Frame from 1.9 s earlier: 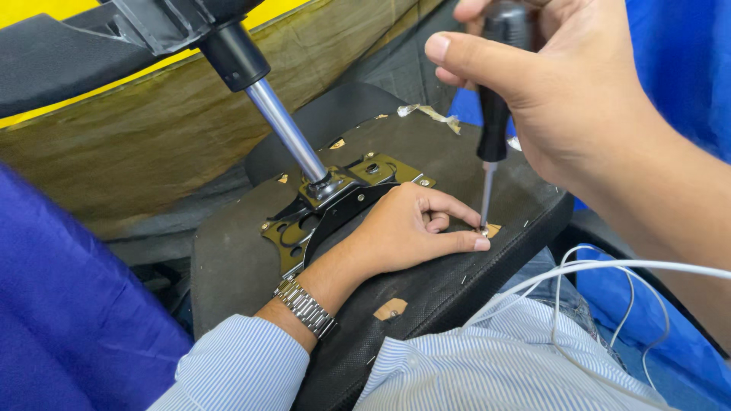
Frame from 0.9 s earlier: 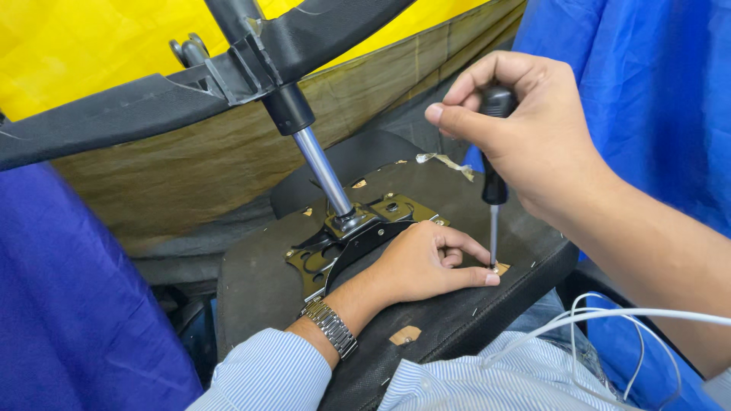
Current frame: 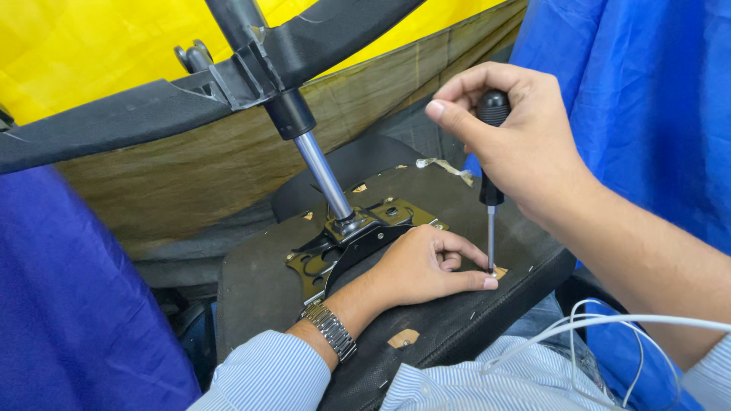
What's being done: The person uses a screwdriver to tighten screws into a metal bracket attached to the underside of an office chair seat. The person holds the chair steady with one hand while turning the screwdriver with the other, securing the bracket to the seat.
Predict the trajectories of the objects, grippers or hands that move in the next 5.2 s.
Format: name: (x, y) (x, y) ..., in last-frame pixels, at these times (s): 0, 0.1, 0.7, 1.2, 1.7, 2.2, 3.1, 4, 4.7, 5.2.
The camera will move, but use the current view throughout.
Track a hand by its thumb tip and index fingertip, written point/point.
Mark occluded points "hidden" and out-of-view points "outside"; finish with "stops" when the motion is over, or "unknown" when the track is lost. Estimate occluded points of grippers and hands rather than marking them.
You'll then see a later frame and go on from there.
black-handled screwdriver: (492, 183) (477, 178) (478, 180) (473, 183) (476, 179) (480, 179) (502, 179) (487, 185) stops
right hand: (440, 114)/(443, 112) (442, 77)/(419, 85) (454, 99)/(445, 95) (453, 109)/(445, 108) (445, 120)/(446, 94) (476, 94)/(455, 97) (454, 94)/(472, 95) (453, 108)/(469, 104) (476, 67)/(437, 93) (483, 62)/(441, 93)

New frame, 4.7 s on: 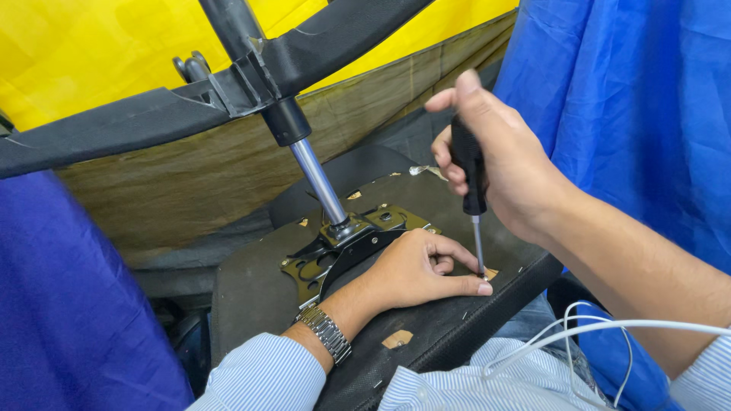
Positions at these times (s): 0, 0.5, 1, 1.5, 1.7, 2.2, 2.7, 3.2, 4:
black-handled screwdriver: (474, 194) (474, 193) (464, 194) (458, 199) (445, 197) (443, 196) (448, 195) (442, 204) (543, 131)
left hand: (486, 293)/(476, 281) (484, 293)/(477, 280) (486, 293)/(479, 281) (481, 285)/(474, 278) (481, 285)/(473, 276) (480, 284)/(475, 276) stops
right hand: (467, 81)/(430, 105) (474, 76)/(434, 105) (450, 90)/(428, 116) (412, 116)/(425, 118) (419, 116)/(403, 122) (422, 112)/(396, 124) (430, 105)/(407, 117) (415, 119)/(385, 132) (538, 44)/(533, 64)

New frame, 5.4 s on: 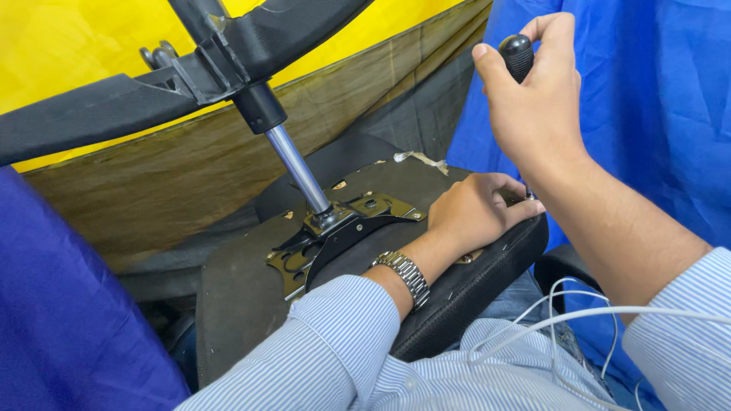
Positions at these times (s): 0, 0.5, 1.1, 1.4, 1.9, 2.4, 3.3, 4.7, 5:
black-handled screwdriver: (522, 114) (510, 118) (484, 102) (485, 108) (481, 107) (480, 105) (543, 115) (527, 98) (531, 96)
left hand: (545, 210)/(522, 202) (539, 205)/(523, 201) (530, 208)/(511, 201) (528, 200)/(509, 204) (530, 204)/(508, 202) (535, 202)/(509, 208) (547, 203)/(538, 195) (547, 200)/(531, 200) (547, 201)/(536, 198)
right hand: (479, 47)/(518, 44) (462, 61)/(493, 55) (455, 66)/(478, 58) (443, 79)/(484, 67) (443, 79)/(478, 61) (446, 72)/(472, 61) (505, 40)/(533, 48) (499, 37)/(516, 38) (501, 35)/(514, 44)

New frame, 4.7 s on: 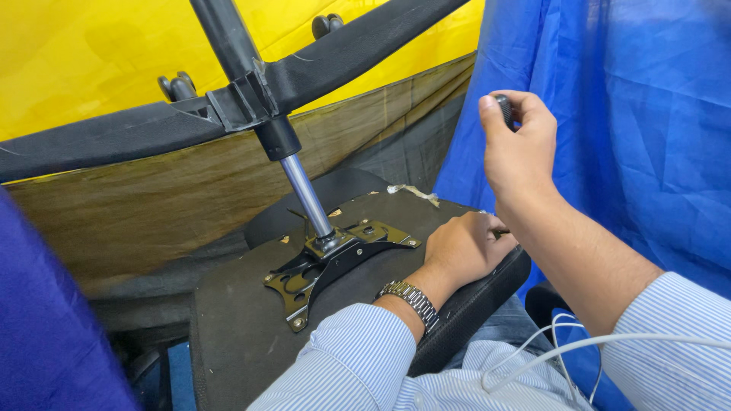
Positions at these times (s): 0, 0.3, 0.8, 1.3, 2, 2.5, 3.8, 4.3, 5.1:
black-handled screwdriver: (504, 148) (506, 147) (500, 154) (495, 146) (510, 169) (502, 170) (491, 179) (492, 176) (487, 172)
small silver screw: hidden hidden (505, 229) (513, 239) (525, 254) hidden hidden hidden hidden
left hand: (520, 236)/(505, 236) (521, 237)/(510, 234) (520, 319)/(482, 254) (493, 278)/(495, 273) (544, 283)/(476, 258) (549, 263)/(510, 258) (538, 268)/(511, 262) stops
right hand: (481, 97)/(494, 99) (482, 96)/(491, 103) (480, 94)/(481, 102) (468, 101)/(471, 106) (491, 94)/(487, 110) (480, 101)/(475, 117) (458, 125)/(474, 113) (455, 120)/(469, 110) (467, 97)/(457, 114)

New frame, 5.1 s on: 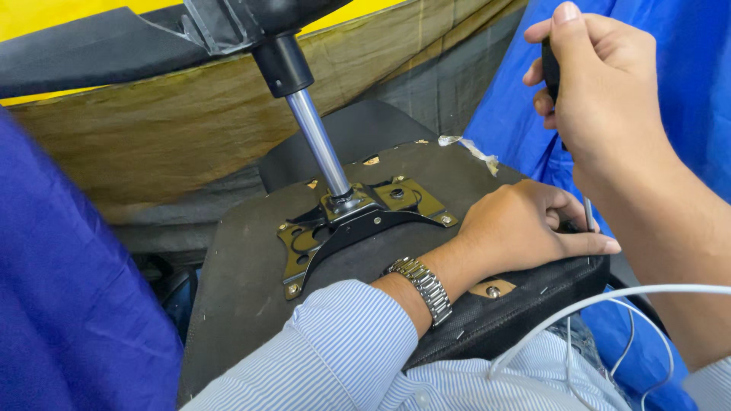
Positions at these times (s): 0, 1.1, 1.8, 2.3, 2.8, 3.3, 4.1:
black-handled screwdriver: (562, 126) (572, 123) (591, 120) (575, 129) (575, 130) (596, 126) (597, 119)
left hand: (614, 256)/(577, 237) (615, 252)/(576, 240) (597, 246)/(586, 233) (597, 242)/(582, 233) (603, 239)/(573, 233) (599, 240)/(579, 232) (597, 236)/(575, 231)
right hand: (553, 12)/(532, 40) (532, 28)/(534, 33) (548, 23)/(571, 22) (531, 36)/(548, 34) (537, 39)/(549, 34) (571, 19)/(572, 26) outside/(562, 20)

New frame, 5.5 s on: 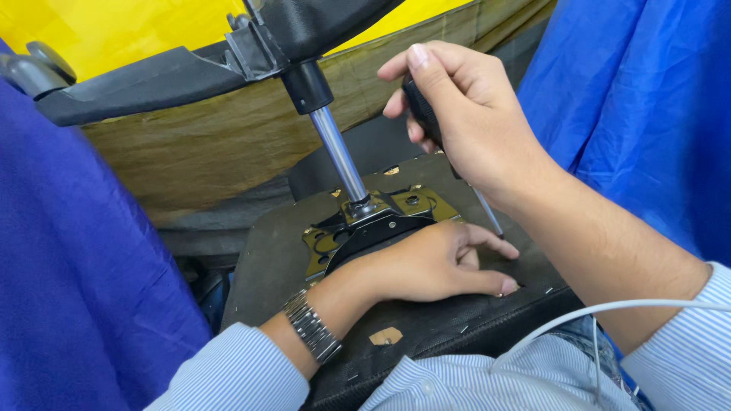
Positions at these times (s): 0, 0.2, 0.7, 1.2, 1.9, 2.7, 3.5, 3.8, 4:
black-handled screwdriver: (449, 158) (446, 157) (418, 191) (406, 202) (382, 227) (408, 198) (397, 201) stops
small silver screw: (387, 340) (380, 336) (362, 325) (345, 315) (356, 293) (388, 319) (391, 320) (386, 316) (387, 315)
left hand: (512, 290)/(514, 260) (474, 325)/(473, 275) (424, 351)/(409, 288) (355, 320)/(384, 300) (362, 297)/(369, 264) (394, 333)/(391, 309) (393, 332)/(399, 314) (385, 329)/(397, 311) (387, 328)/(392, 306)
right hand: (411, 53)/(383, 75) (413, 58)/(397, 60) (390, 107)/(378, 86) (383, 111)/(365, 99) (368, 134)/(344, 119) (401, 95)/(385, 83) (389, 98)/(370, 84) stops

